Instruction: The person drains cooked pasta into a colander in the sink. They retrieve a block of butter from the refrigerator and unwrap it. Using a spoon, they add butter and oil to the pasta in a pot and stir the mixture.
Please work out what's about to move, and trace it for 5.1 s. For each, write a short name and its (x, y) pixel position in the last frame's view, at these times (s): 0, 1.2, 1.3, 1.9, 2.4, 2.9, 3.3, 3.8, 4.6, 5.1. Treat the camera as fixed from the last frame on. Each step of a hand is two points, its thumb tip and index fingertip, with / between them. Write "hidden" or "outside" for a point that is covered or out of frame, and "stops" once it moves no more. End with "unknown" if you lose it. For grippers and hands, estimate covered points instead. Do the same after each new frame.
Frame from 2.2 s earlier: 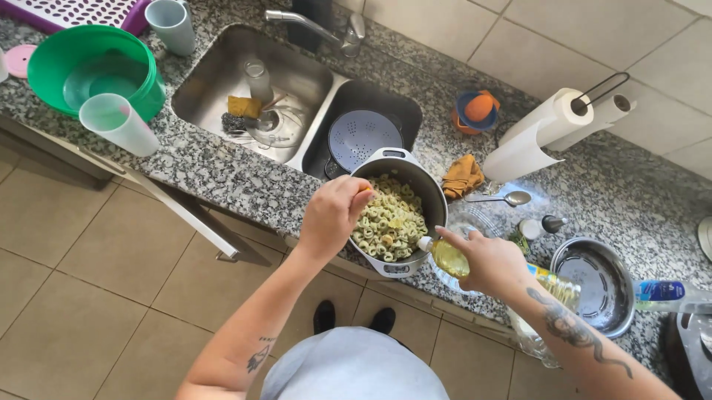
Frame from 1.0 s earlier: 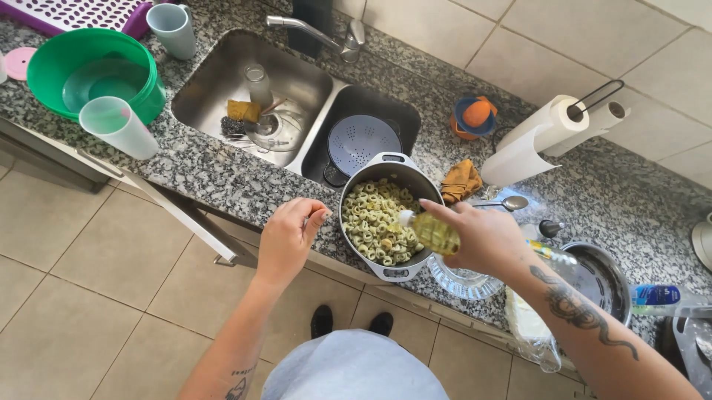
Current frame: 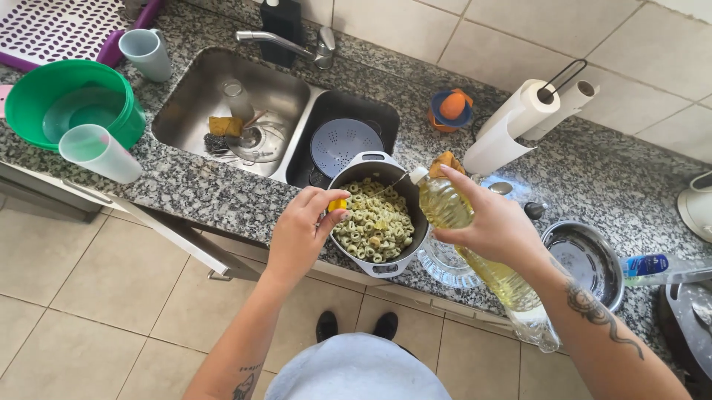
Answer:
clear plastic oil bottle: (481, 247) (592, 231) (659, 199) (601, 172) stops
yellow bottle cap: (337, 204) (619, 183) outside (655, 150) stops
all-metal spoon: (494, 189) (494, 189) (494, 189) (491, 190) (522, 190) (439, 201) (388, 207) (375, 203) hidden hidden
left hand: (344, 211)/(346, 196) (577, 212)/(608, 164) (566, 195)/(583, 170) (483, 191)/(484, 193) (525, 204)/(511, 198) (255, 272)/(254, 269) (266, 265)/(267, 264) (273, 269)/(274, 269) (277, 275)/(280, 276) (276, 273)/(279, 293)
right hand: (430, 240)/(441, 169) (573, 232)/(643, 187) (632, 199)/outside (612, 185)/(675, 169) (529, 215)/(521, 207) (396, 220)/(392, 222) (410, 221)/(404, 214) (385, 213)/(390, 210) (405, 212)/(399, 219) (392, 208)/(370, 203)

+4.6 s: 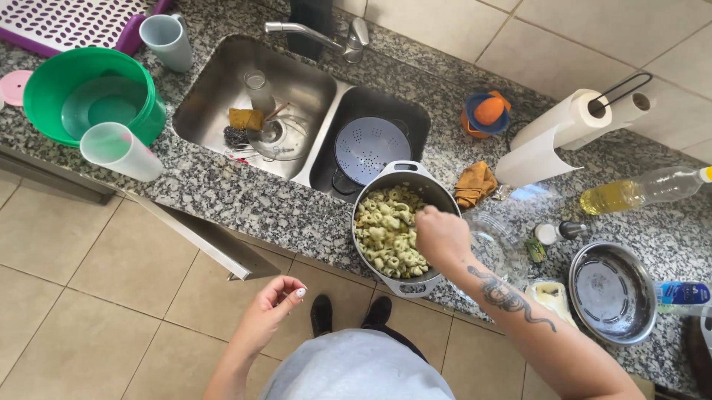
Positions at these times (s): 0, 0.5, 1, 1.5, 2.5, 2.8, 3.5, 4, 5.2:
all-metal spoon: hidden hidden (416, 259) (427, 214) (404, 244) (411, 209) hidden hidden hidden
left hand: (302, 292)/(304, 292) (301, 289)/(303, 309) (310, 281)/(306, 306) (311, 284)/(308, 310) (303, 287)/(301, 312) stops
right hand: (435, 229)/(428, 235) (420, 222)/(397, 215) (434, 261)/(422, 251) (443, 233)/(439, 232) (431, 234)/(422, 241) (431, 212)/(424, 215) (420, 200)/(407, 201) (435, 202)/(432, 205) (431, 230)/(424, 237)

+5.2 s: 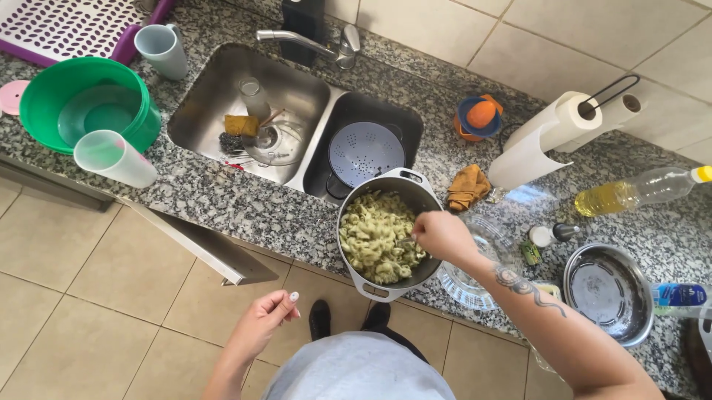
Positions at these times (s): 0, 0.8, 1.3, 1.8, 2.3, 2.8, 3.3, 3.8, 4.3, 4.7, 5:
all-metal spoon: hidden hidden (401, 221) (404, 232) (408, 243) (411, 255) (378, 222) (387, 232) (399, 225) (411, 217) (404, 234)
left hand: (295, 295)/(294, 319) (347, 269)/(337, 269) (338, 269)/(327, 268) (358, 292)/(347, 286) (353, 288)/(344, 285) (356, 288)/(350, 286) (350, 291)/(339, 291) (346, 288)/(335, 290) stops
right hand: (422, 233)/(416, 240) (398, 249)/(393, 249) (418, 232)/(412, 224) (401, 215)/(375, 220) (438, 231)/(435, 229) (420, 261)/(417, 260) (416, 226)/(396, 224) (419, 237)/(406, 233) (428, 230)/(415, 226) (438, 223)/(430, 222) (435, 235)/(419, 234)

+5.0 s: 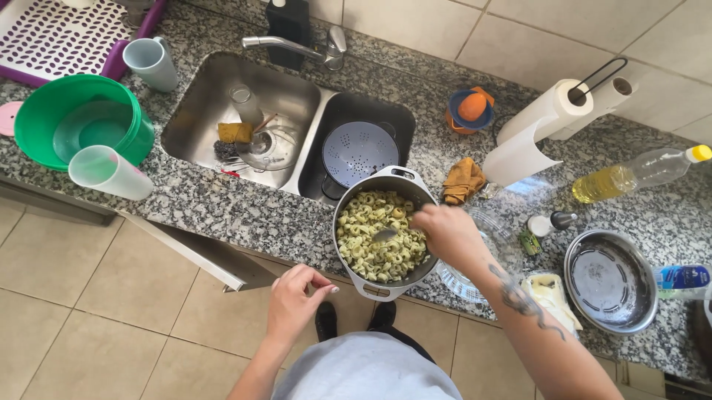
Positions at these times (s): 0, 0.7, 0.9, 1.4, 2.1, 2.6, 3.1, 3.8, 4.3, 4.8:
all-metal spoon: (397, 231) hidden hidden hidden (402, 235) (401, 244) (399, 254) (395, 238) (402, 226) (432, 237)
left hand: (336, 289)/(324, 291) (353, 286)/(340, 287) (353, 285)/(341, 287) (350, 283)/(339, 284) (348, 280)/(339, 279) (356, 288)/(346, 286) (358, 289)/(347, 288) (339, 292)/(327, 293) (335, 288)/(322, 289) (327, 289)/(315, 292)
right hand: (428, 231)/(412, 231) (429, 232)/(418, 233) (404, 246)/(397, 250) (422, 198)/(416, 198) (415, 234)/(415, 233) (443, 234)/(434, 234) (408, 249)/(411, 256) (427, 240)/(412, 239) (435, 228)/(415, 226) (461, 255)/(468, 266)

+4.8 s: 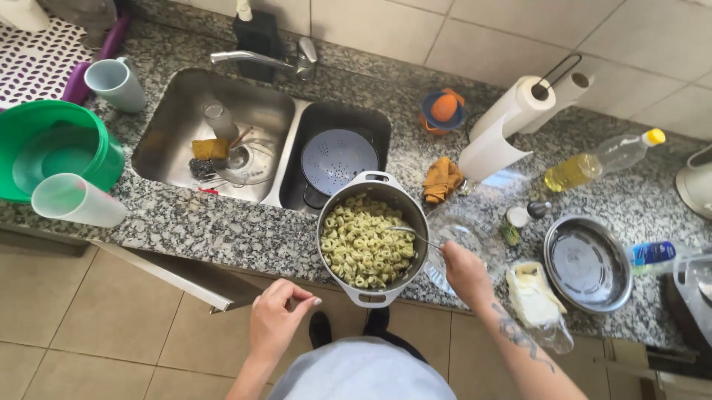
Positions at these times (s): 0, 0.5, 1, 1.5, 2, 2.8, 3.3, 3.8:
all-metal spoon: (416, 236) (410, 234) (390, 232) stops
butter in plastic wrapper: (535, 301) (535, 301) (535, 301) (528, 294) (592, 299) (619, 363) outside outside
white cutlery drawer: hidden (698, 368) (698, 368) (698, 368) (694, 366) (689, 362) (685, 377) (678, 391)
left hand: (317, 301)/(305, 306) (330, 290)/(332, 292) (493, 335)/(490, 332) (516, 310)/(511, 309) (580, 343)/(543, 292) (619, 346)/(622, 323) outside/(660, 391) outside
right hand: (446, 250)/(454, 261) (435, 244)/(436, 236) (588, 322)/(577, 324) (547, 316)/(546, 311) (528, 307)/(510, 292) (663, 384)/(682, 355) (706, 399)/(691, 390) outside

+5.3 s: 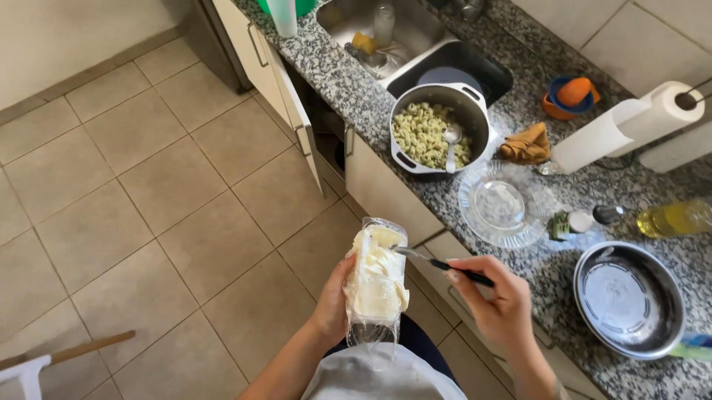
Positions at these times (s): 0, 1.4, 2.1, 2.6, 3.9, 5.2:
butter in plastic wrapper: (376, 278) (406, 102) (406, 98) (373, 82) (391, 100) (386, 110)
black-handled knife: (441, 264) (431, 108) (438, 92) (478, 94) (420, 80) (430, 84)
left hand: (355, 254)/(384, 253) (397, 76)/(419, 98) (398, 71)/(418, 91) (366, 53)/(388, 74) (387, 73)/(409, 93) (397, 82)/(407, 108)
right hand: (456, 275)/(453, 265) (442, 110)/(434, 112) (451, 94)/(444, 91) (482, 104)/(479, 94) (439, 93)/(425, 76) (441, 89)/(428, 82)

